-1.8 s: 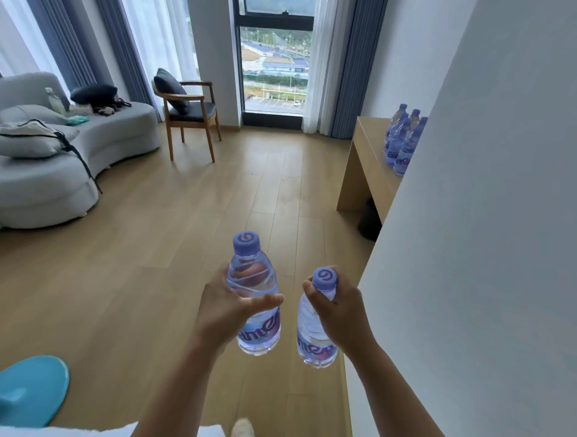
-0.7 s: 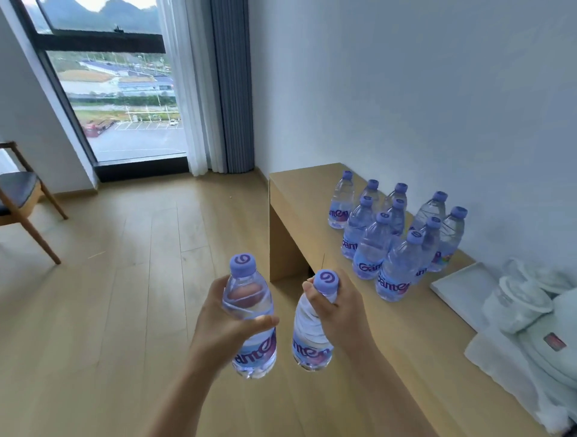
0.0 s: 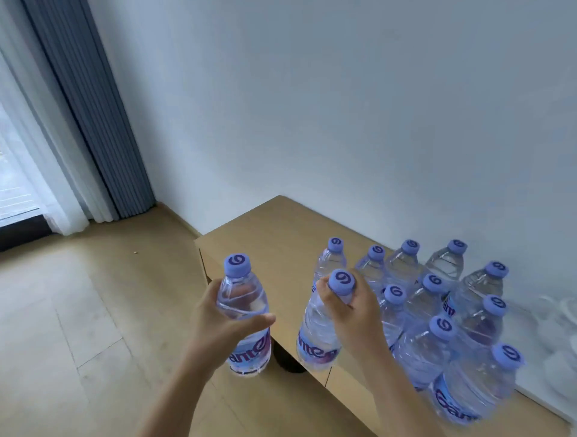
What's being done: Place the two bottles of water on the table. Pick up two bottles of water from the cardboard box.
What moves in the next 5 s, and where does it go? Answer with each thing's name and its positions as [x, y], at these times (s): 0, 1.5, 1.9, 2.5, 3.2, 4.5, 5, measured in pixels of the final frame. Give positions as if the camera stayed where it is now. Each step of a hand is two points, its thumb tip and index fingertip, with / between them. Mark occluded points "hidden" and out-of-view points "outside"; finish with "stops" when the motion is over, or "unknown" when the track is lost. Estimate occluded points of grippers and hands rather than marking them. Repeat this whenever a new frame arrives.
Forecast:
clear water bottle with purple cap: [244, 315] [376, 248] [374, 231] hidden hidden hidden hidden
clear water bottle with purple cap: [325, 322] [407, 237] [433, 238] hidden hidden hidden hidden
left hand: [270, 324]/[251, 290] [389, 252]/[386, 238] [443, 230]/[449, 221] unknown
right hand: [316, 279]/[326, 288] [407, 224]/[419, 226] [493, 234]/[499, 239] unknown

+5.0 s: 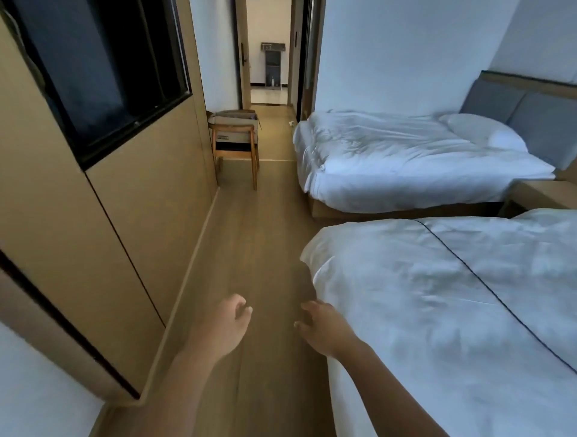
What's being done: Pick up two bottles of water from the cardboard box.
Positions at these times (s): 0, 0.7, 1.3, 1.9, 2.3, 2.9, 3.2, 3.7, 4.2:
clear water bottle with purple cap: hidden hidden hidden [253, 121] [253, 121] [253, 121] [253, 121] [253, 122] [248, 101]
left hand: [248, 303]/[245, 300] [255, 182]/[253, 183] [237, 129]/[235, 130] [242, 107]/[240, 109] [239, 103]/[238, 106] [235, 100]/[234, 102] [240, 102]/[239, 105] [241, 106]/[240, 110] [245, 105]/[240, 107]
right hand: [296, 319]/[301, 305] [276, 187]/[278, 185] [250, 139]/[252, 138] [255, 117]/[256, 117] [250, 110]/[251, 111] [245, 104]/[245, 106] [249, 110]/[250, 111] [251, 122]/[251, 123] [247, 101]/[247, 102]

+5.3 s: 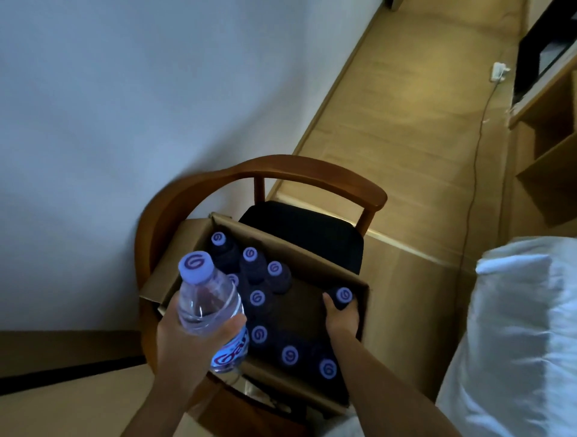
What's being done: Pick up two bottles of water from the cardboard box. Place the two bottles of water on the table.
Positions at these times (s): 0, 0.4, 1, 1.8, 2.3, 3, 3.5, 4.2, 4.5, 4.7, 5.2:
clear water bottle with purple cap: [213, 313] [228, 314] [125, 416] hidden hidden hidden hidden hidden hidden hidden hidden
clear water bottle with purple cap: [339, 300] [317, 294] [235, 360] hidden hidden hidden hidden hidden hidden hidden hidden
left hand: [245, 320]/[222, 294] [268, 321]/[231, 291] [170, 405]/[139, 373] unknown
right hand: [325, 293]/[347, 293] [316, 288]/[329, 280] [215, 342]/[223, 340] unknown

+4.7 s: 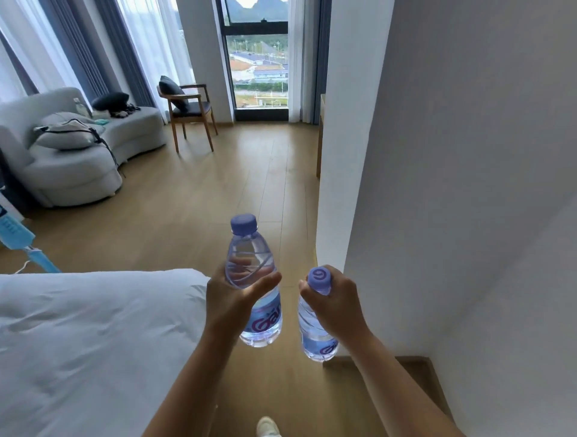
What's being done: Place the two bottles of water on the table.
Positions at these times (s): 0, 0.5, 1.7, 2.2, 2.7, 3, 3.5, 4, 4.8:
clear water bottle with purple cap: [253, 281] [245, 177] [273, 91] [302, 78] [326, 52] [347, 50] [366, 75] [370, 87] [348, 60]
clear water bottle with purple cap: [318, 315] [281, 199] [285, 103] [309, 88] [334, 56] [353, 45] [367, 64] [370, 67] [355, 59]
left hand: [283, 273]/[259, 257] [256, 160]/[248, 158] [275, 80]/[275, 82] [304, 70]/[305, 70] [328, 46]/[328, 45] [348, 46]/[350, 47] [368, 79]/[372, 79] [370, 93]/[375, 91] [346, 71]/[352, 71]
right hand: [301, 282]/[309, 284] [273, 176]/[277, 176] [287, 96]/[288, 98] [312, 80]/[314, 84] [338, 46]/[338, 48] [364, 40]/[363, 42] [382, 76]/[381, 74] [383, 86]/[384, 80] [348, 78]/[352, 82]

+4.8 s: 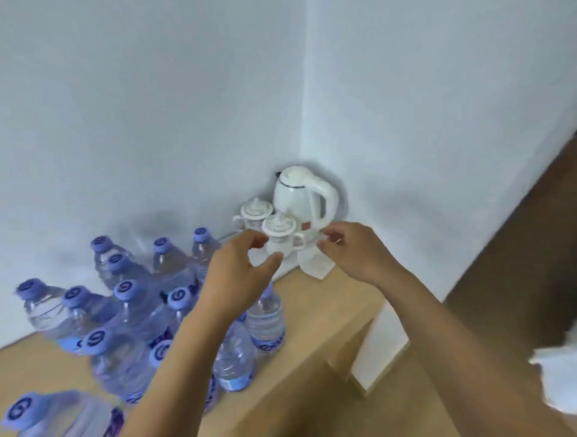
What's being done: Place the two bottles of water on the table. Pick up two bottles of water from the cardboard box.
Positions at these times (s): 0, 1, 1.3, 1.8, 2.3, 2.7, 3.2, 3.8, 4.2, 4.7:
left hand: [278, 249]/[269, 236] outside outside outside outside outside outside outside outside outside
right hand: [315, 240]/[318, 231] outside outside outside outside outside outside outside outside outside

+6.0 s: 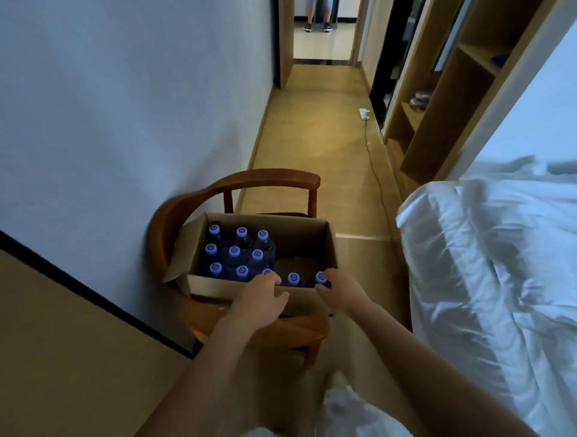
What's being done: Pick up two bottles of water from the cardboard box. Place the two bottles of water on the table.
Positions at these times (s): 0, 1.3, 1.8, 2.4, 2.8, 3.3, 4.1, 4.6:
clear water bottle with purple cap: [321, 280] [297, 219] [232, 240] [245, 264] [234, 300] outside hidden hidden
clear water bottle with purple cap: [293, 281] [293, 281] [293, 281] [288, 266] [275, 233] outside hidden hidden
left hand: [287, 287]/[282, 275] [316, 238]/[291, 201] [252, 233]/[228, 229] [263, 250]/[239, 258] [254, 281]/[225, 293] outside unknown
right hand: [315, 285]/[317, 284] [291, 197]/[292, 194] [290, 277]/[294, 268] [280, 273]/[283, 269] [266, 236]/[268, 232] outside unknown

